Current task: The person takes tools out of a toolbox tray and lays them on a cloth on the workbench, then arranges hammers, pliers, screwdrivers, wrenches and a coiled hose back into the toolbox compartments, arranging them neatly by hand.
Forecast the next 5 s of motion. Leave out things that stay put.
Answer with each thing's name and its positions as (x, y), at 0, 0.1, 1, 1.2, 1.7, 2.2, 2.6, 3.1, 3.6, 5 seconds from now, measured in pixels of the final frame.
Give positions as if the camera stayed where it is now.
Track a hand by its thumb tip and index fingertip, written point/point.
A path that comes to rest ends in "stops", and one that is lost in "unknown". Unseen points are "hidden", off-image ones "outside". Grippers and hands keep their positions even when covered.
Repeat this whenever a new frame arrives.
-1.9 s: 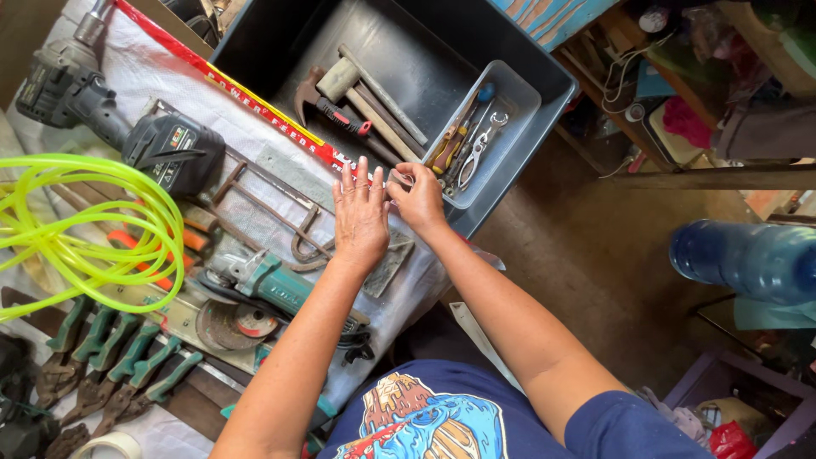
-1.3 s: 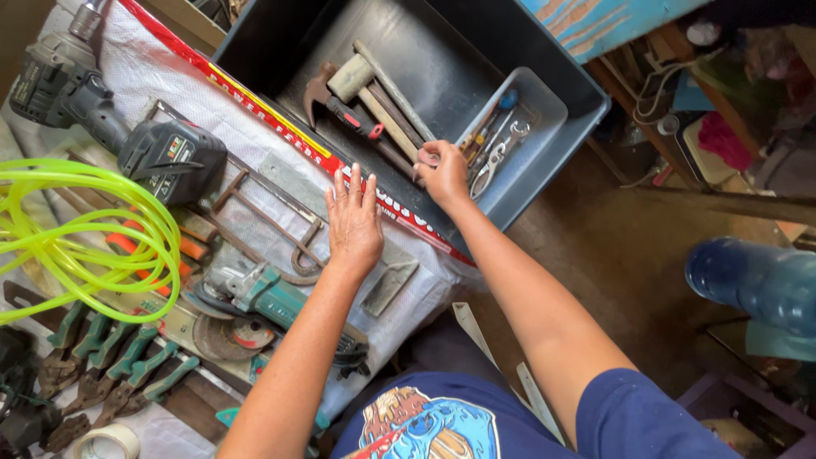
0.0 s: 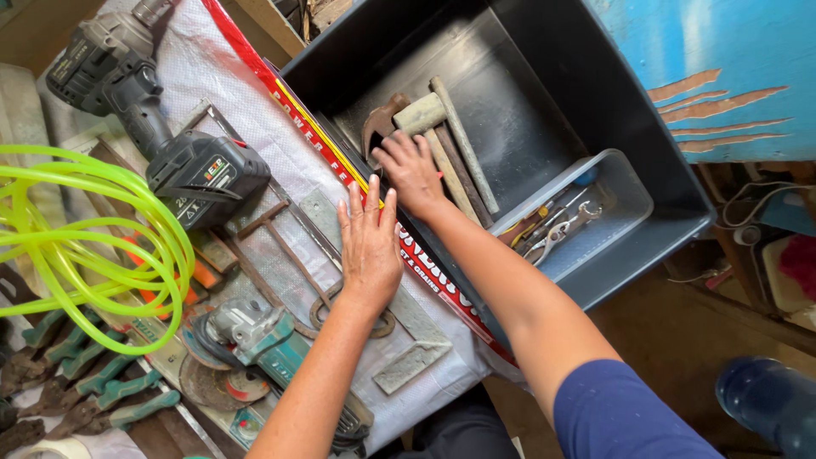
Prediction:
rusty T-handle wrench: (296, 261) (296, 261) (296, 261) (296, 261) (296, 261) (296, 261) (296, 261) (296, 261) (296, 261) (312, 276)
left hand: (398, 226)/(390, 189) (401, 227)/(388, 185) (334, 318)/(270, 275) (263, 369)/(183, 341) outside/(57, 454) outside outside outside/(93, 454) (180, 450)/(118, 429) (285, 380)/(241, 341)
right hand: (385, 171)/(376, 150) (395, 176)/(393, 143) (326, 277)/(332, 224) (270, 331)/(263, 281) outside/(105, 438) outside outside outside/(120, 446) (213, 401)/(201, 379) (346, 338)/(344, 327)

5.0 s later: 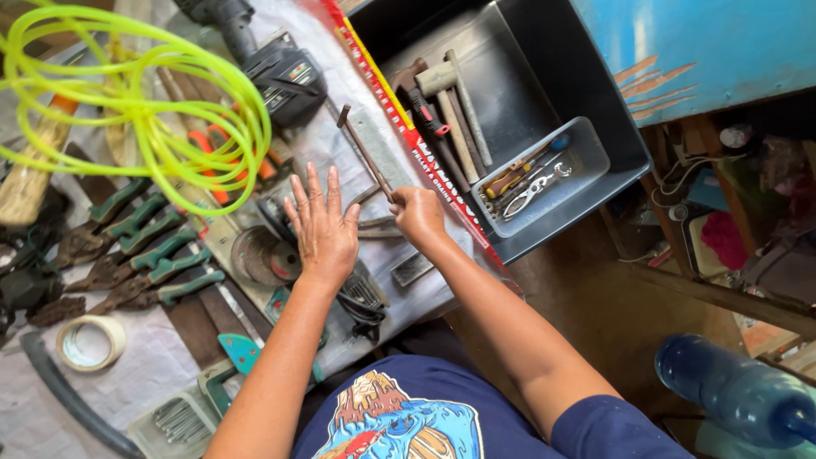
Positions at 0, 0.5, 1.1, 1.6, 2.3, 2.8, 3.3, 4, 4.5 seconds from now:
rusty T-handle wrench: (367, 157) (465, 108) (441, 116) (438, 114) (436, 115) (443, 104) hidden hidden hidden
left hand: (358, 209)/(332, 169) (401, 187)/(382, 147) (406, 176)/(385, 138) (416, 176)/(398, 139) (421, 175)/(403, 140) (416, 177)/(393, 141) (401, 176)/(366, 134) (263, 265)/(206, 241) (163, 306)/(108, 282)
right hand: (392, 205)/(391, 197) (458, 174)/(458, 163) (440, 164)/(439, 156) (438, 161)/(435, 158) (438, 158)/(435, 156) (437, 143)/(441, 133) (401, 141)/(412, 99) (267, 259)/(262, 210) (178, 321)/(150, 277)

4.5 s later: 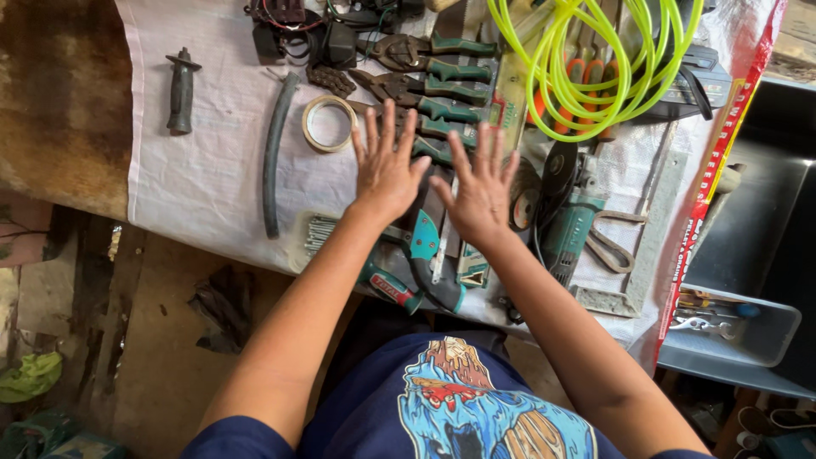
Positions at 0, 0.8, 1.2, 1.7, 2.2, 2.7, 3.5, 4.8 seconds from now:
small plastic tub of nails: (315, 240) (328, 260) (330, 250) (450, 204) (578, 201) (704, 185) (724, 133) (747, 140)
left hand: (428, 160)/(412, 109) (327, 221)/(322, 195) (318, 221)/(309, 209) (421, 184)/(422, 169) (545, 172)/(557, 153) (668, 172)/(677, 133) (668, 205)/(684, 177) (660, 195)/(672, 177)
right hand: (431, 180)/(453, 130) (346, 236)/(354, 232) (361, 230)/(368, 235) (486, 206)/(492, 215) (602, 206)/(603, 221) (714, 203)/(708, 210) (733, 158)/(726, 164) (745, 160)/(733, 161)

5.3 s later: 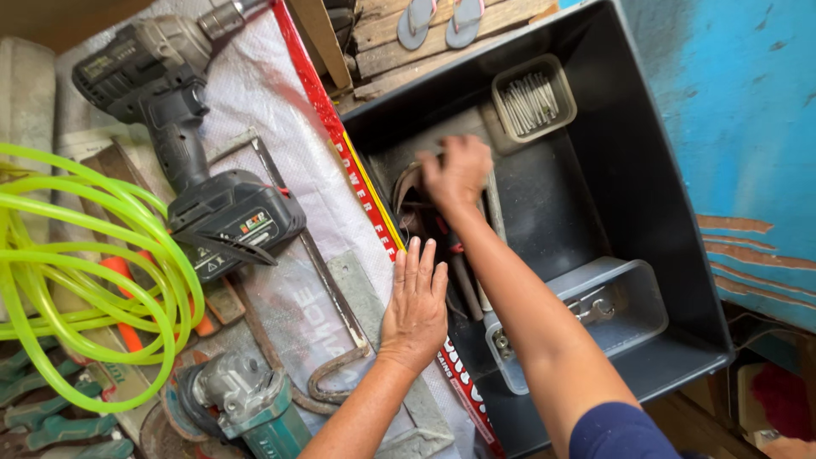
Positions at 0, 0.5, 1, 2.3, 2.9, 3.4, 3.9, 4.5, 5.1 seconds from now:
green-handled tin snips: outside outside outside outside outside outside outside (108, 447) (131, 456)
green-handled tin snips: (36, 414) (36, 414) (36, 414) (36, 414) (36, 414) (36, 414) (36, 414) (28, 451) (53, 456)
left hand: (435, 293)/(439, 260) (435, 293)/(436, 260) (434, 293)/(435, 259) (443, 291)/(441, 259) (381, 415)/(326, 361) outside outside outside outside
right hand: (423, 153)/(442, 142) (395, 176)/(412, 170) (395, 185)/(408, 174) (493, 242)/(514, 219) (400, 326)/(440, 275) outside outside outside/(65, 443) outside/(94, 426)

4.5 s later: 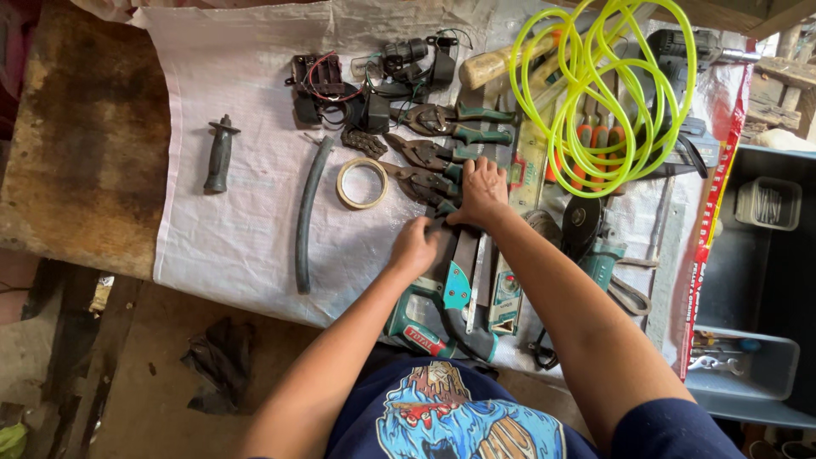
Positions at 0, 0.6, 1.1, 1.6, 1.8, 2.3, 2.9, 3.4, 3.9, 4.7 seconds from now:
green-handled tin snips: (431, 195) (431, 212) (433, 209) (438, 205) (440, 209) (436, 216) (422, 217) (424, 213) (434, 211) (409, 220)
green-handled tin snips: (436, 158) (443, 172) (449, 171) (458, 172) (459, 177) (463, 191) (449, 187) stops
green-handled tin snips: (450, 124) (450, 124) (450, 124) (450, 124) (450, 124) (450, 124) (448, 125) (456, 142) stops
left hand: (439, 231)/(428, 220) (452, 220)/(437, 228) (457, 229)/(430, 218) (456, 231)/(430, 213) (453, 229)/(429, 211) (437, 227)/(417, 222) (426, 240)/(412, 229) (425, 237)/(408, 219) (439, 238)/(420, 222) (422, 252)/(411, 244)
right hand: (449, 221)/(471, 169) (464, 196)/(477, 174) (467, 204)/(482, 173) (474, 216)/(496, 178) (475, 222)/(498, 190) (481, 203)/(499, 183) (483, 139)/(474, 99) (468, 173)/(485, 140) (466, 213)/(475, 195) (435, 251)/(443, 240)

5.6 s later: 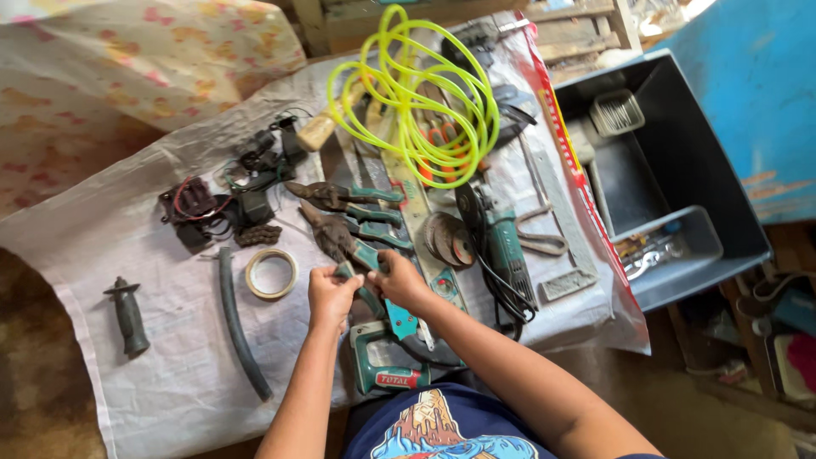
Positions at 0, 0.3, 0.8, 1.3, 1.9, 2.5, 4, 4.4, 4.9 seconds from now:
green-handled tin snips: (344, 250) (392, 219) (488, 185) (569, 179) (594, 172) (575, 175) (583, 203) stops
left hand: (361, 277)/(339, 269) (403, 253)/(378, 240) (488, 220)/(466, 202) (567, 209)/(549, 189) (588, 208)/(576, 180) (565, 215)/(556, 196) (510, 186)/(488, 153) (424, 225)/(388, 204) (348, 252)/(311, 241)
right hand: (369, 277)/(373, 257) (413, 256)/(417, 235) (494, 227)/(502, 200) (565, 213)/(568, 197) (597, 198)/(601, 186) (581, 192)/(586, 183) (519, 165)/(541, 126) (440, 212)/(448, 166) (380, 239)/(365, 212)

